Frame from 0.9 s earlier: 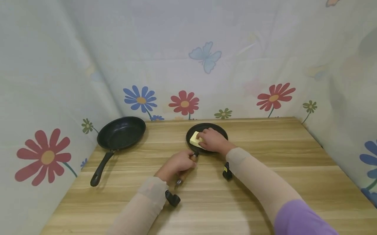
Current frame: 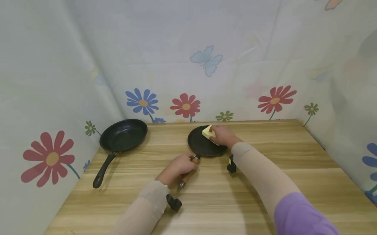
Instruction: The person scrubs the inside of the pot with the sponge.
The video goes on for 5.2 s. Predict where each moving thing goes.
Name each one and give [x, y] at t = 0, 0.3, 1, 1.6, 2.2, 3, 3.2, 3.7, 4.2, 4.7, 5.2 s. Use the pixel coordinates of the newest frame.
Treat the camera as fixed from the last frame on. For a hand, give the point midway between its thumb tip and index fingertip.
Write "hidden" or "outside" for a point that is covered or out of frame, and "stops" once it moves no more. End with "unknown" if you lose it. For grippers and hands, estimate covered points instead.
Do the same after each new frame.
flat black pan with wooden handle: [207, 142] [207, 141] [198, 140] [184, 138] [177, 138] [173, 138] stops
yellow sponge: [209, 133] [212, 126] [230, 116] [250, 116] [273, 122] [277, 126] [277, 127] [280, 127] [279, 129] stops
left hand: [193, 164] [193, 164] [185, 163] [175, 162] [169, 161] [166, 161] [163, 158] [115, 141] [105, 157] [114, 159] [118, 160]
right hand: [206, 134] [208, 126] [226, 118] [245, 117] [268, 121] [272, 125] [272, 125] stops

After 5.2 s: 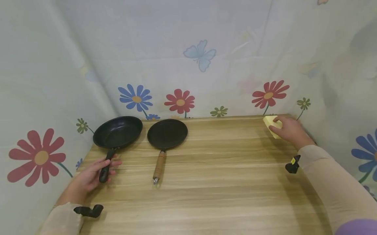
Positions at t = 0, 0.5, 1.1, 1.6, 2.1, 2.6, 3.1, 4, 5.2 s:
deep black frying pan with black handle: [118, 133] [123, 132] [135, 119] [157, 115] [180, 116] [199, 121] [210, 129] [218, 135] [217, 136]
yellow sponge: [272, 125] [272, 126] [272, 125] [271, 123] [271, 122] [270, 122] [267, 121] [257, 122] [223, 122]
left hand: [112, 158] [119, 156] [131, 146] [151, 143] [173, 145] [189, 149] [202, 156] [208, 162] [206, 161]
right hand: [266, 123] [265, 124] [266, 124] [265, 122] [265, 121] [264, 120] [261, 120] [252, 120] [218, 121]

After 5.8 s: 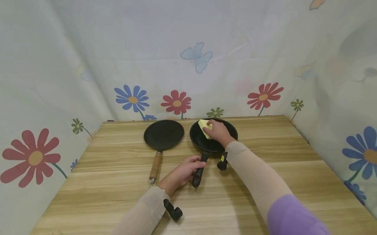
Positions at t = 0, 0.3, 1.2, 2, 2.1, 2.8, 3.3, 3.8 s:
yellow sponge: [206, 127] [204, 128] [198, 133] [197, 138] [197, 138] [199, 141] [203, 144] [205, 145]
right hand: [202, 125] [200, 126] [195, 130] [193, 136] [193, 136] [195, 139] [198, 142] [200, 143]

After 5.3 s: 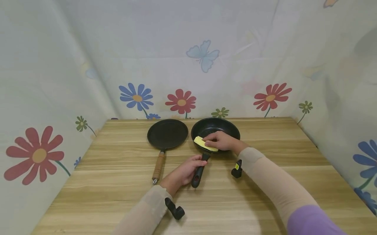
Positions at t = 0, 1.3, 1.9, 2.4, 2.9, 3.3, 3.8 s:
yellow sponge: [204, 144] [199, 137] [198, 134] stops
right hand: [200, 142] [196, 138] stops

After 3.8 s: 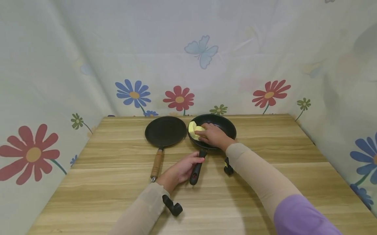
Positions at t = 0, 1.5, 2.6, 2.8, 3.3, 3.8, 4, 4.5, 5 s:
yellow sponge: [196, 131] [209, 121] [210, 121] [209, 121] [203, 123] [204, 122] [206, 122] [215, 121] [219, 122]
right hand: [193, 136] [203, 128] [203, 126] [202, 127] [200, 128] [202, 127] [205, 126] [214, 126] [219, 128]

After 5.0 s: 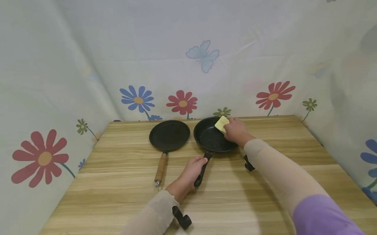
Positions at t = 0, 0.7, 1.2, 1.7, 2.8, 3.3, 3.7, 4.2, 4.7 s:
yellow sponge: [223, 125] [222, 124] [220, 123] [213, 122] [202, 132] [205, 140] [211, 143] [217, 144] [223, 141]
right hand: [222, 131] [222, 130] [219, 128] [211, 128] [202, 136] [205, 143] [212, 145] [218, 144] [224, 141]

